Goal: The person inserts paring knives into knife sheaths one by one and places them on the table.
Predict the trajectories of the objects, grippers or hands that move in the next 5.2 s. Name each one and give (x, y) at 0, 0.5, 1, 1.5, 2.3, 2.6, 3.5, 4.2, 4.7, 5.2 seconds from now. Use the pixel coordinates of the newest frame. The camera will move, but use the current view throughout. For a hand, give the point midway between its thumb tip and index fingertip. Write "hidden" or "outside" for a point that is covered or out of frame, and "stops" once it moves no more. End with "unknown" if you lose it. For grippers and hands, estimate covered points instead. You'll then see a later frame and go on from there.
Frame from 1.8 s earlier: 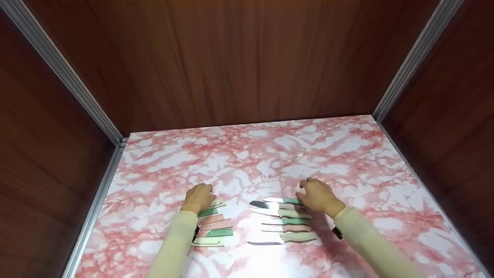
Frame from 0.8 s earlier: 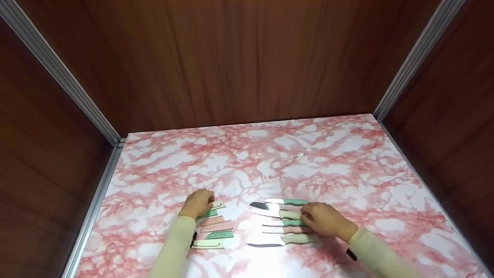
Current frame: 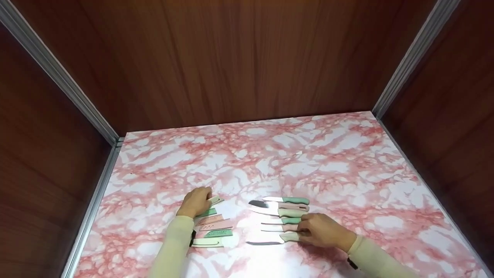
cream-handled paring knife: (282, 239) (282, 237) (281, 241) (281, 243) (284, 210) (285, 198) (282, 192) stops
cream knife sheath: (212, 201) (212, 193) (216, 188) (220, 188) (228, 191) (233, 190) (238, 191) (240, 193) (242, 196) (243, 198)
left hand: (214, 198) (217, 190) (220, 184) (223, 187) (231, 190) (236, 191) (242, 191) (244, 193) (246, 196) (247, 199)
right hand: (301, 234) (300, 236) (300, 240) (298, 240) (297, 207) (296, 200) (293, 193) stops

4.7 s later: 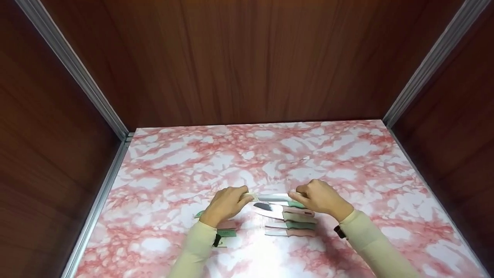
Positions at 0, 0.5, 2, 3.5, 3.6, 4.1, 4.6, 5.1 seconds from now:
cream-handled paring knife: (288, 197) (286, 197) (281, 199) (278, 200) stops
cream knife sheath: (249, 197) (249, 200) (257, 202) (264, 202) stops
left hand: (252, 198) (253, 201) (260, 202) (266, 202) stops
right hand: (302, 197) (300, 197) (294, 198) (289, 199) (289, 198) (288, 199) stops

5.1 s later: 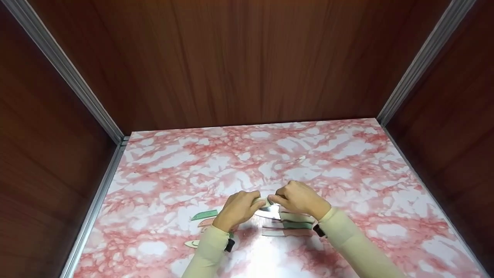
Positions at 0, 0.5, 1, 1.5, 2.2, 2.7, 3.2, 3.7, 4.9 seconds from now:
cream-handled paring knife: (272, 200) (270, 200) (278, 193) (286, 178) (290, 169) (288, 169) (283, 168) stops
cream knife sheath: (262, 201) (261, 200) (260, 194) (271, 171) (281, 159) (279, 158) stops
left hand: (264, 202) (264, 202) (245, 198) (231, 202) (226, 206) (223, 207) (223, 208) (221, 207) (213, 210)
right hand: (280, 199) (278, 200) (289, 192) (294, 180) (299, 172) (296, 175) (288, 175) (286, 171) (305, 185)

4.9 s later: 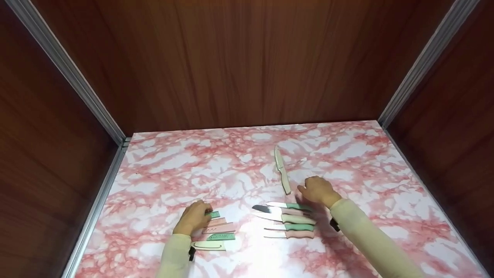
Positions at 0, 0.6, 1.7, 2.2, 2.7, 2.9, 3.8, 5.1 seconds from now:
green-handled paring knife: (289, 205) (289, 205) (290, 205) (288, 203) (288, 194) (287, 194) (279, 196) (276, 199)
green knife sheath: (212, 215) (212, 215) (214, 203) (220, 206) (231, 200) (237, 200) (248, 201) (251, 202)
left hand: (215, 212) (214, 213) (218, 204) (224, 204) (232, 198) (237, 199) (249, 199) (252, 202)
right hand: (306, 186) (306, 194) (303, 204) (300, 203) (300, 194) (296, 195) (286, 197) (280, 200)

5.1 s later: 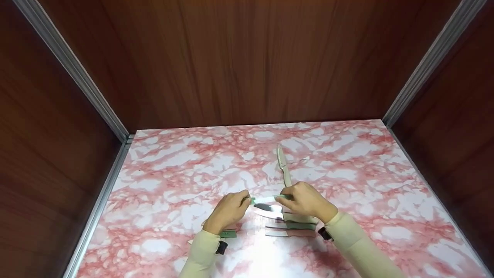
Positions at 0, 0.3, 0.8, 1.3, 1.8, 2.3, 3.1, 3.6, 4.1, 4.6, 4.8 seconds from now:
green-handled paring knife: (278, 198) (276, 200) (275, 201) (272, 203) (271, 203) (270, 202) (288, 187) (299, 184) (308, 175) (312, 171) (312, 170)
green knife sheath: (251, 201) (254, 203) (254, 203) (259, 205) (260, 205) (261, 204) (273, 186) (284, 180) (295, 167) (302, 162) (302, 162)
left hand: (253, 200) (257, 201) (258, 202) (261, 204) (263, 203) (265, 202) (229, 203) (221, 214) (221, 216) (221, 213) (219, 212)
right hand: (282, 198) (282, 201) (280, 201) (277, 203) (276, 203) (276, 202) (296, 188) (308, 185) (316, 175) (320, 172) (318, 171)

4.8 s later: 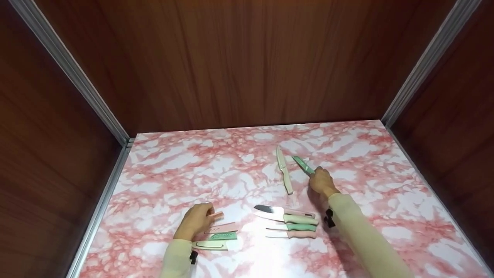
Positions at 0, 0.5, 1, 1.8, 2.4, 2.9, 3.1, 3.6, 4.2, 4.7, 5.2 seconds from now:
green-handled paring knife: (311, 171) (301, 169) (297, 170) stops
salmon-pink knife sheath: (216, 216) (217, 216) (216, 218) (219, 217) (227, 214) (230, 211) (229, 211) (229, 209) (233, 207) stops
left hand: (219, 214) (221, 214) (221, 216) (223, 216) (227, 212) (230, 208) (231, 207) (231, 206) (233, 207) (235, 206) (237, 205)
right hand: (318, 172) (310, 173) (304, 174) (303, 175) (304, 186) (303, 215) (303, 225) (301, 232) (299, 233) (299, 237) (296, 236)

